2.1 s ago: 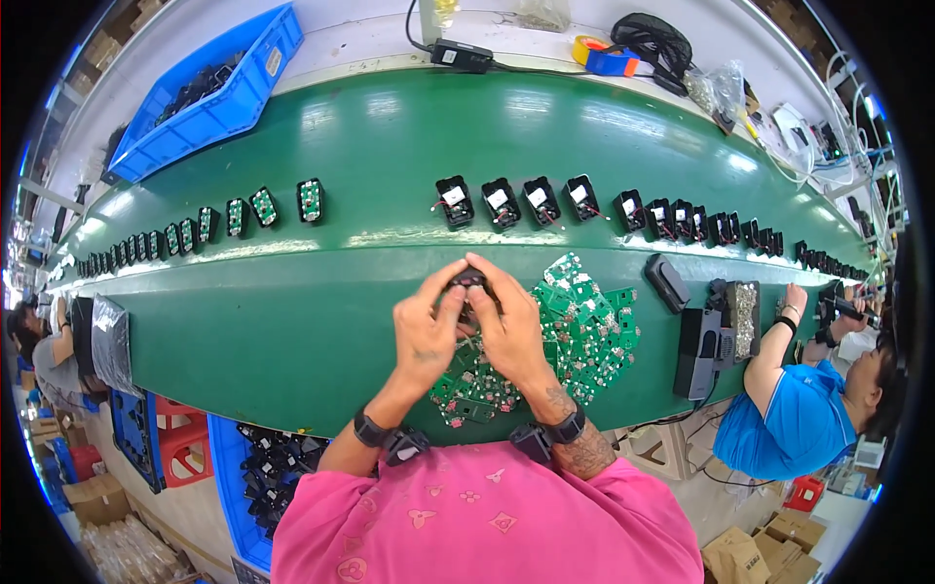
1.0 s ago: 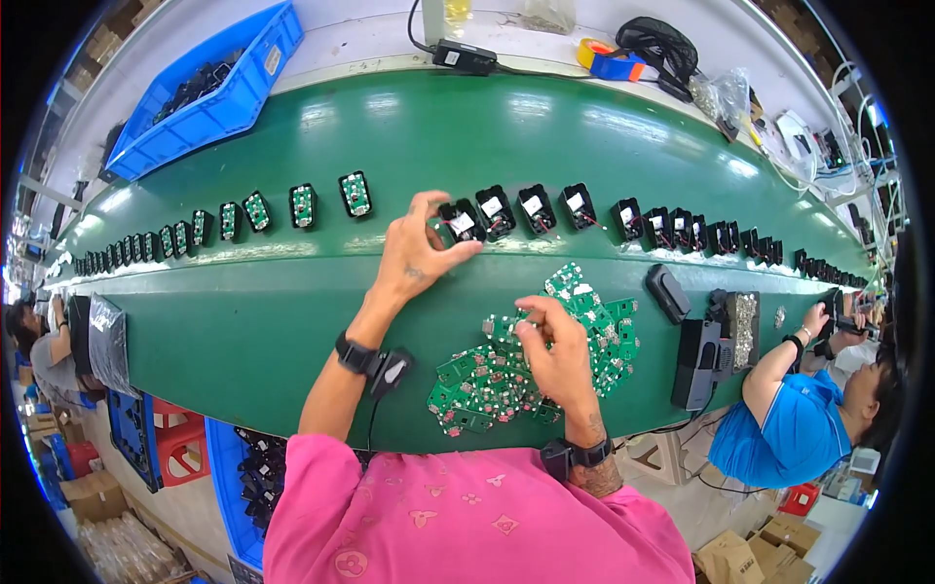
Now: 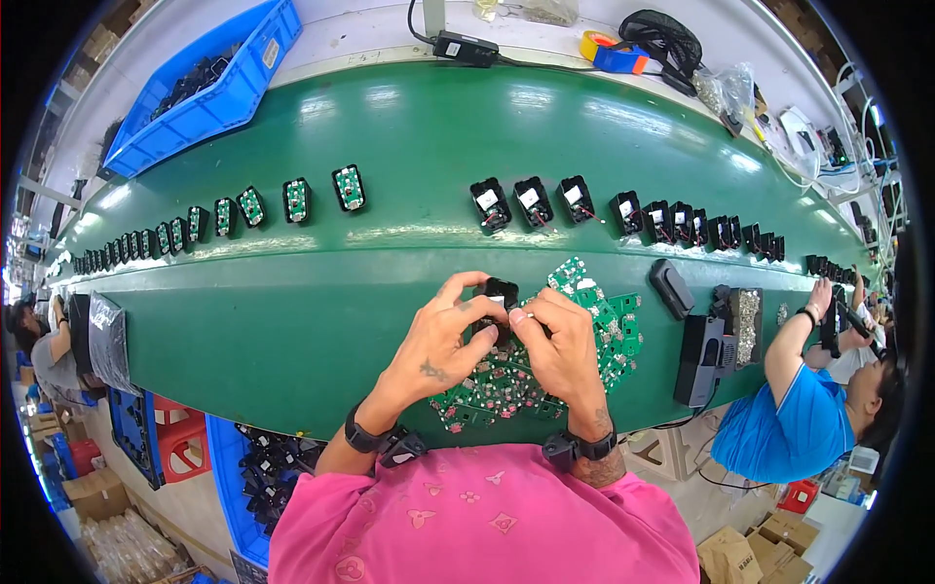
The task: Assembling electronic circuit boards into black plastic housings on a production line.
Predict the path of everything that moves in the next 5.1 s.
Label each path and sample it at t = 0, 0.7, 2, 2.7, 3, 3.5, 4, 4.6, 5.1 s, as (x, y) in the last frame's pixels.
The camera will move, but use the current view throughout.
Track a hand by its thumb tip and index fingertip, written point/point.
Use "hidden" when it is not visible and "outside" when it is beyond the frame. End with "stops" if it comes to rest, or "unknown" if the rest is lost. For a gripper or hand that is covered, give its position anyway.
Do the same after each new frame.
black plastic housing: (497, 307) (481, 304) (525, 319) (521, 301) (523, 299) (526, 302) (524, 307) (521, 301) (536, 300)
green circuit board: (515, 338) (510, 338) (510, 322) (521, 313) (521, 312) (529, 318) (531, 321) (532, 312) (535, 331)
left hand: (488, 337)/(500, 312) (484, 314)/(481, 324) (509, 334)/(507, 285) (501, 326)/(499, 269) (501, 322)/(492, 263) (506, 328)/(497, 268) (504, 332)/(503, 276) (509, 335)/(505, 272) (504, 320)/(520, 275)
right hand: (516, 317)/(519, 320) (519, 342)/(524, 314) (516, 322)/(513, 306) (534, 314)/(541, 311) (532, 323)/(535, 321) (533, 331)/(537, 332) (525, 328)/(530, 332) (538, 314)/(540, 311) (532, 321)/(538, 342)

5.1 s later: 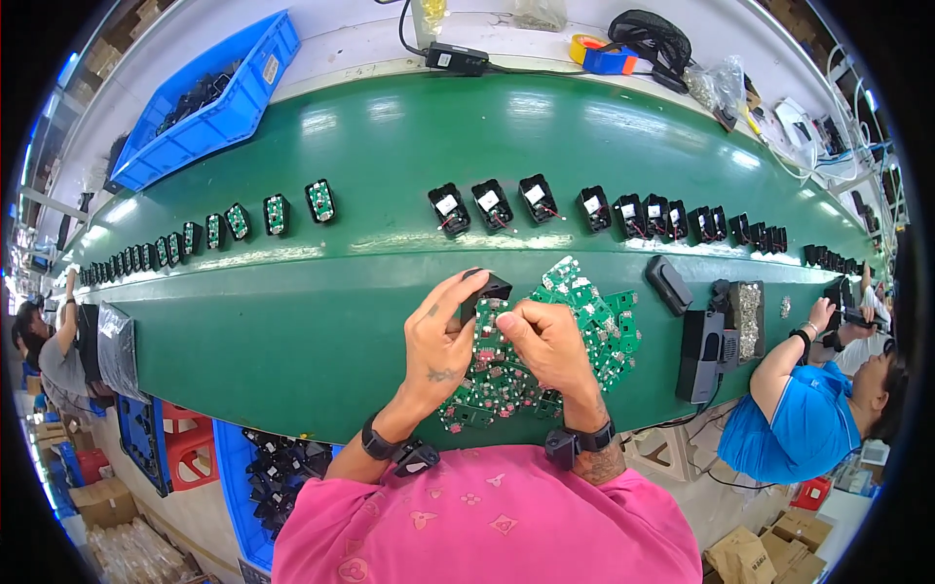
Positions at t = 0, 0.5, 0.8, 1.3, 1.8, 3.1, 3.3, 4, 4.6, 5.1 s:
black plastic housing: (486, 296) (492, 292) (490, 300) (490, 305) (466, 278) (376, 196) stops
green circuit board: (491, 327) (502, 308) (492, 307) (490, 308) (466, 279) (376, 196) stops
black plastic housing: (449, 209) (449, 209) (449, 209) (449, 209) (449, 209) (473, 267) (481, 283) (511, 303) (538, 325) (544, 327)
green circuit board: hidden hidden hidden hidden hidden (525, 311) (546, 316) (519, 318) (531, 323) (529, 322)
left hand: (471, 319)/(482, 274) (477, 315)/(475, 262) (484, 311)/(478, 271) (479, 301)/(479, 277) (451, 274)/(452, 253) (450, 263)/(472, 245) (471, 283)/(493, 274) (504, 333)/(518, 306) (523, 340)/(526, 294) (542, 332)/(539, 291)
right hand: (497, 318)/(506, 340) (507, 305)/(515, 325) (500, 307)/(512, 324) (496, 306)/(493, 269) (482, 290)/(485, 259) (557, 322)/(520, 299) (544, 334)/(529, 337) (534, 320)/(528, 304) (543, 327)/(544, 301) (536, 327)/(533, 315)

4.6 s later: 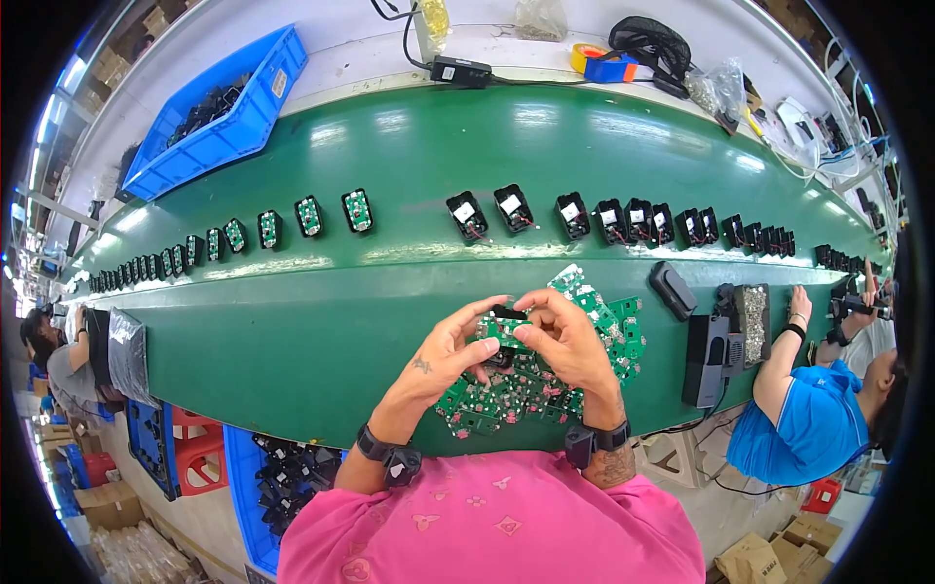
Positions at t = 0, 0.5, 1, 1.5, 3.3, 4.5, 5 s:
black plastic housing: (504, 333) (510, 335) (495, 302) (508, 314) (537, 311) (527, 319) (497, 285)
green circuit board: (504, 331) (503, 331) (501, 315) (507, 329) (532, 335) (527, 320) (498, 285)
left hand: (496, 348)/(502, 303) (514, 340)/(514, 300) (491, 329)/(481, 279) (499, 338)/(503, 289) (507, 335)/(522, 288) (511, 314)/(513, 290) (476, 274)/(473, 253)
right hand: (516, 335)/(517, 310) (509, 335)/(505, 323) (516, 331)/(518, 326) (519, 344)/(523, 342) (535, 332)/(538, 345) (531, 313)/(528, 284) (539, 299)/(541, 273)

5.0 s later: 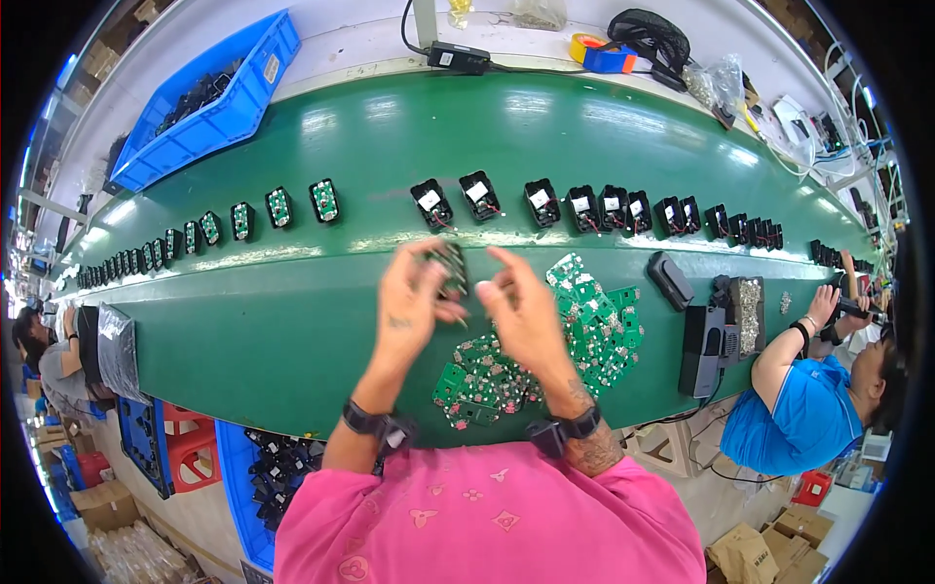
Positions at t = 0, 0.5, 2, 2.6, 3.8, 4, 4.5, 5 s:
black plastic housing: (447, 272) (363, 197) stops
green circuit board: (447, 272) (363, 197) stops
black plastic housing: (431, 204) (431, 204) (489, 302) (500, 324) (526, 319) (526, 317) (518, 288) (519, 295)
left hand: (431, 261)/(429, 239) (412, 217)/(376, 175) (495, 313)/(500, 311) (500, 319)/(509, 316) (520, 330)/(517, 286) (523, 327)/(520, 284) (507, 319)/(508, 273) (511, 326)/(521, 278)
right hand: (494, 286)/(498, 259) (535, 315)/(537, 294) (533, 305)/(530, 276) (534, 310)/(522, 300) (527, 320)/(523, 308) (532, 311)/(532, 305) (534, 322)/(538, 321) (535, 321)/(536, 322)

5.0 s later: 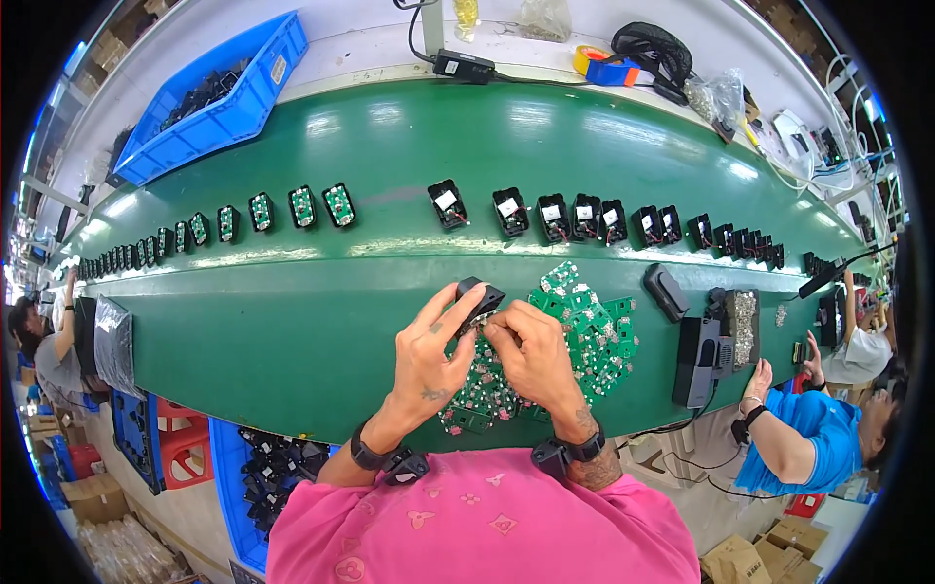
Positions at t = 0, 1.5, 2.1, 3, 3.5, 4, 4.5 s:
black plastic housing: (478, 302) (501, 297) (505, 309) (464, 284) (392, 197) stops
green circuit board: (484, 320) (503, 322) (505, 313) (464, 284) (392, 197) stops
black plastic housing: (447, 204) (447, 204) (447, 204) (447, 204) (447, 204) (470, 240) (508, 312)
left hand: (468, 332)/(476, 285) (479, 317)/(495, 273) (498, 308)/(496, 276) (444, 268)/(444, 250) (390, 195)/(369, 172) (487, 249)/(473, 226) (537, 322)/(509, 318)
right hand: (491, 329)/(494, 330) (509, 321)/(512, 336) (515, 315)/(524, 316) (519, 311)/(522, 280) (526, 352)/(524, 322) (558, 310)/(565, 303) (561, 312)/(563, 297)

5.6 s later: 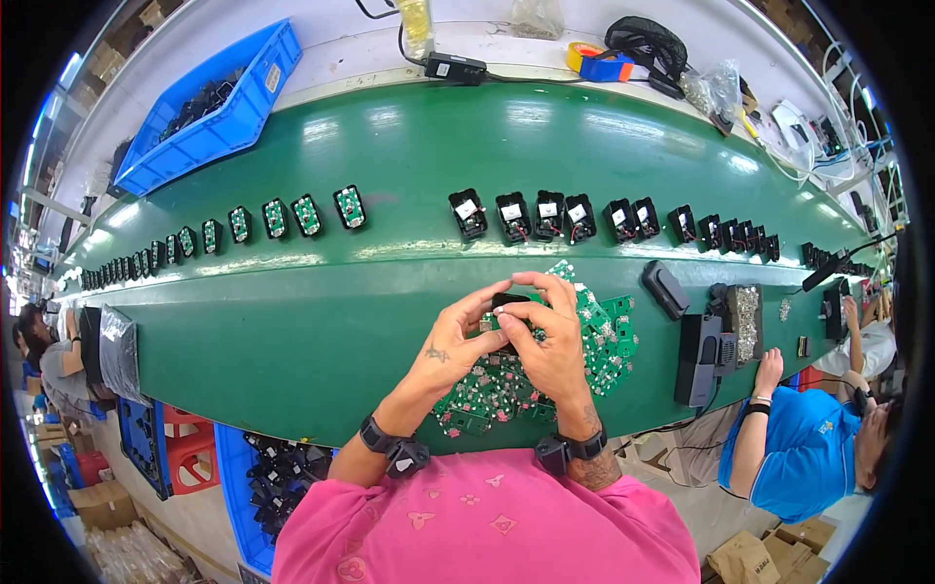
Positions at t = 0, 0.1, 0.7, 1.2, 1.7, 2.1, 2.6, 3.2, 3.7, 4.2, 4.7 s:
black plastic housing: (508, 318) (508, 314) (503, 296) (509, 297) (509, 301) (516, 302) (526, 300) (521, 308) (526, 311) (534, 310) (540, 312)
green circuit board: (500, 320) (497, 317) (505, 313) (523, 309) (510, 317) (527, 317) (525, 332) (517, 320) (520, 315) (527, 315) (533, 315)
left hand: (511, 334)/(508, 282) (512, 330)/(508, 280) (498, 325)/(499, 276) (496, 330)/(520, 288) (502, 333)/(501, 278) (503, 338)/(507, 276) (499, 323)/(518, 276) (514, 318)/(511, 279) (513, 311)/(513, 281) (519, 307)/(521, 281) (525, 309)/(526, 282)
right hand: (505, 323)/(504, 310) (507, 324)/(506, 315) (517, 329)/(519, 328) (518, 331)/(520, 331) (524, 318)/(525, 320) (536, 314)/(529, 330) (533, 326)/(533, 344) (530, 318)/(543, 335) (530, 316)/(537, 316) (540, 314)/(541, 275) (544, 311)/(541, 277)

